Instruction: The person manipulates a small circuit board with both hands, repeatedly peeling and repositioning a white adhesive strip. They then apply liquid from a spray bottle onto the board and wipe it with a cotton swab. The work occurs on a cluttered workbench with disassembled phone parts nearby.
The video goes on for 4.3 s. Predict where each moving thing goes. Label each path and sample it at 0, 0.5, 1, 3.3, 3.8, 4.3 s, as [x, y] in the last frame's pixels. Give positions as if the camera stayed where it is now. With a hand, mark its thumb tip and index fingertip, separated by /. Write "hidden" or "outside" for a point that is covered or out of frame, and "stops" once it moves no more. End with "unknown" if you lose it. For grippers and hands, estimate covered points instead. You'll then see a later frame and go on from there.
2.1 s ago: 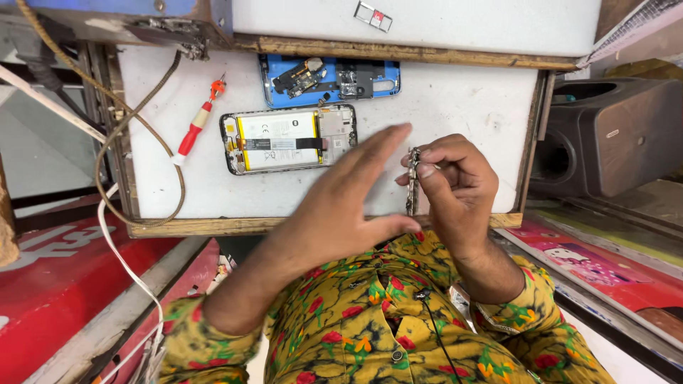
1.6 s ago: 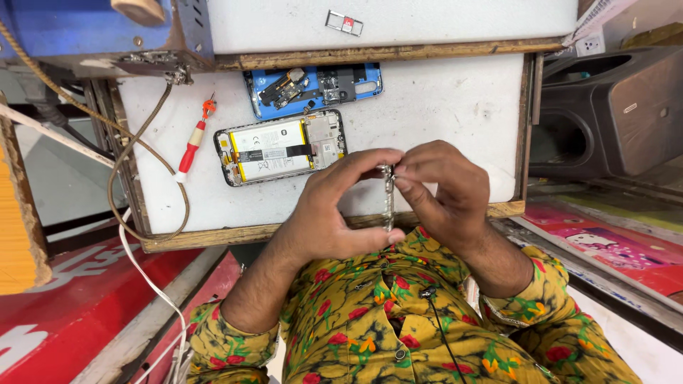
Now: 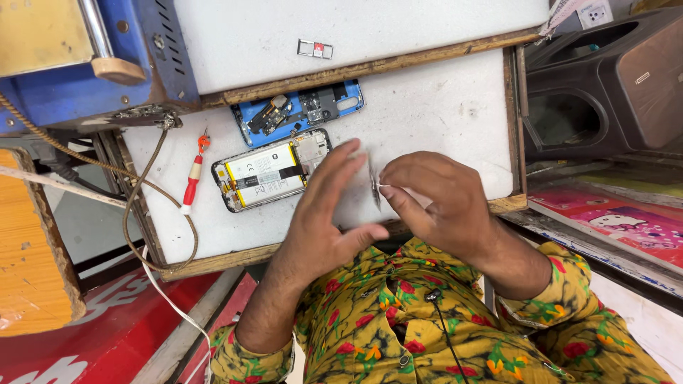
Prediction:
small black circuit board: [375, 181] [378, 180] [389, 201] hidden [350, 196] [348, 186]
left hand: [383, 233]/[357, 161] [384, 224]/[372, 140] [395, 235]/[398, 171] [346, 186]/[333, 142] [349, 205]/[347, 161] [349, 196]/[339, 163]
right hand: [389, 190]/[391, 183] [386, 194]/[392, 191] [403, 200]/[414, 200] [410, 234]/[362, 233] unknown

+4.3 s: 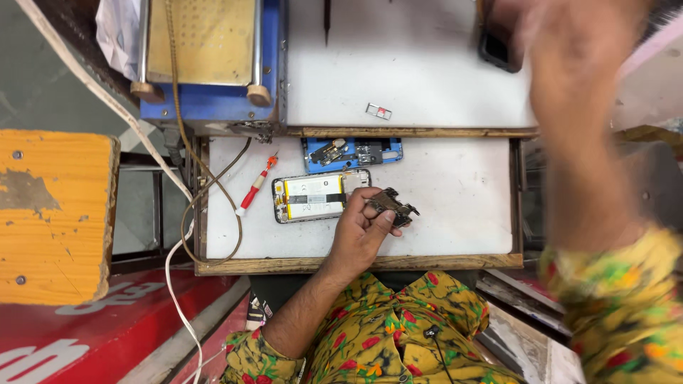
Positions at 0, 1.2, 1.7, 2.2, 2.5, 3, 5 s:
small black circuit board: [392, 207] [462, 164] [466, 163] [484, 169] [479, 173] [470, 172] [458, 169]
white toothbrush: hidden hidden hidden outside [418, 28] [342, 3] hidden
clear spray bottle: hidden hidden hidden hidden [380, 59] [371, 69] [371, 69]
left hand: [392, 214]/[387, 190] outside unknown

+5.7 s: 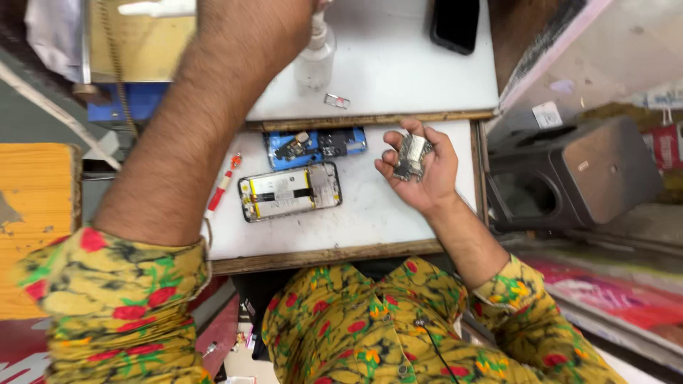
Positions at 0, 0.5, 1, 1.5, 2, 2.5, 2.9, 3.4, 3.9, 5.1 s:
small black circuit board: [413, 156] [422, 157] [422, 154] [428, 153] [434, 145] [429, 146] [425, 151] [422, 150] [423, 148] [420, 152]
white toothbrush: hidden [308, 122] [358, 259] [407, 195] [408, 187] [402, 179] [401, 162] [394, 168] [408, 173] [393, 164]
right hand: [428, 126]/[408, 120] [439, 130]/[425, 129] [438, 124]/[423, 128] [444, 131]/[434, 125] [453, 127]/[443, 119] [449, 129]/[433, 117] [439, 128]/[419, 110] [438, 127]/[416, 106] [444, 127]/[430, 106] [434, 128]/[409, 110]

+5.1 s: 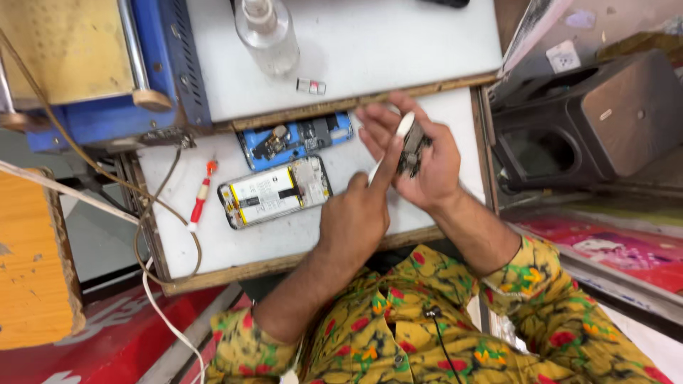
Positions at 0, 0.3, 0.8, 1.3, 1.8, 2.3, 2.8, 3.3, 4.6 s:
small black circuit board: [412, 147] [407, 151] [409, 146] [413, 148] [414, 145] [416, 140] [417, 142] [416, 143] [401, 163]
white toothbrush: [382, 163] [379, 166] [375, 188] [384, 180] [382, 168] [377, 178] [377, 177] [375, 175] [356, 159]
left hand: [376, 205]/[392, 157] [376, 204]/[388, 160] [373, 206]/[387, 161] [379, 206]/[388, 160] [380, 208]/[389, 162] [378, 213]/[400, 166] [379, 212]/[398, 171] [381, 210]/[396, 174] [383, 178]/[384, 174]
right hand: [426, 116]/[395, 98] [419, 117]/[386, 96] [422, 115]/[391, 88] [422, 117]/[392, 89] [426, 112]/[398, 82] [433, 110]/[406, 78] [433, 115]/[408, 86] [433, 114]/[410, 87] [448, 117]/[398, 84]

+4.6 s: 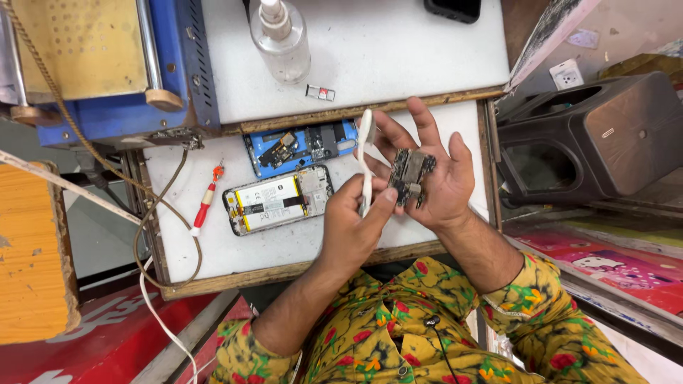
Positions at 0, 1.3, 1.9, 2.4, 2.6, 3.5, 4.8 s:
small black circuit board: [411, 176] [399, 179] [388, 142] [395, 142] [388, 146] [368, 161] [392, 132]
white toothbrush: [366, 171] [361, 173] [373, 167] [367, 180] [364, 159] [354, 156] [350, 154]
left hand: [393, 191]/[392, 186] [380, 201]/[377, 195] [359, 210]/[370, 160] [365, 210]/[365, 158] [366, 201]/[365, 152] [364, 173]/[359, 148] [350, 176]/[372, 139]
right hand: [461, 133]/[411, 98] [443, 103]/[384, 95] [412, 84]/[376, 83] [418, 78]/[386, 54] [408, 84]/[373, 59] [390, 89]/[361, 75] [427, 80]/[380, 89]

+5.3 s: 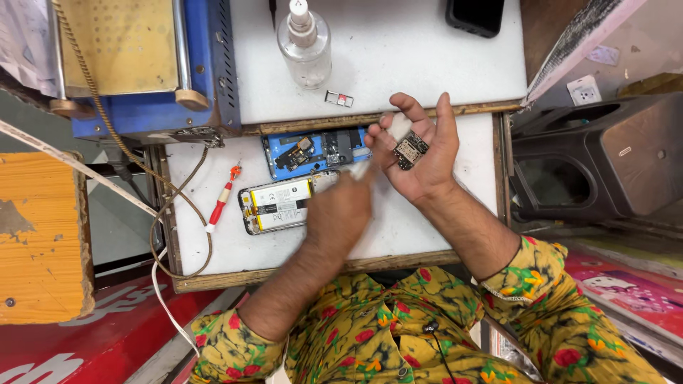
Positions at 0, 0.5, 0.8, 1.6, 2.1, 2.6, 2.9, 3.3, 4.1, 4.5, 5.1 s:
small black circuit board: [408, 147] [414, 148] [412, 150] [408, 151] [409, 149] [414, 145] [416, 144] [415, 150] [409, 141] [389, 157] [366, 240]
white toothbrush: [367, 163] [377, 166] [373, 171] [395, 198] [378, 194] [366, 178] [371, 168] [374, 168] [198, 240] [162, 234] [142, 259]
left hand: [369, 193]/[384, 152] [374, 192]/[387, 153] [374, 199]/[385, 155] [382, 205]/[414, 166] [371, 206]/[398, 173] [370, 200]/[387, 164] [367, 196]/[384, 154] [380, 198]/[395, 156] [234, 230]/[223, 201] [192, 225]/[172, 205] [363, 244]/[366, 226]
right hand: [449, 96]/[397, 102] [466, 100]/[408, 101] [467, 100]/[408, 104] [468, 107]/[413, 113] [467, 102]/[412, 111] [462, 97]/[416, 110] [465, 94]/[417, 104] [471, 102]/[414, 107] [468, 95]/[417, 108] [423, 106]/[390, 107] [372, 275]/[375, 234]

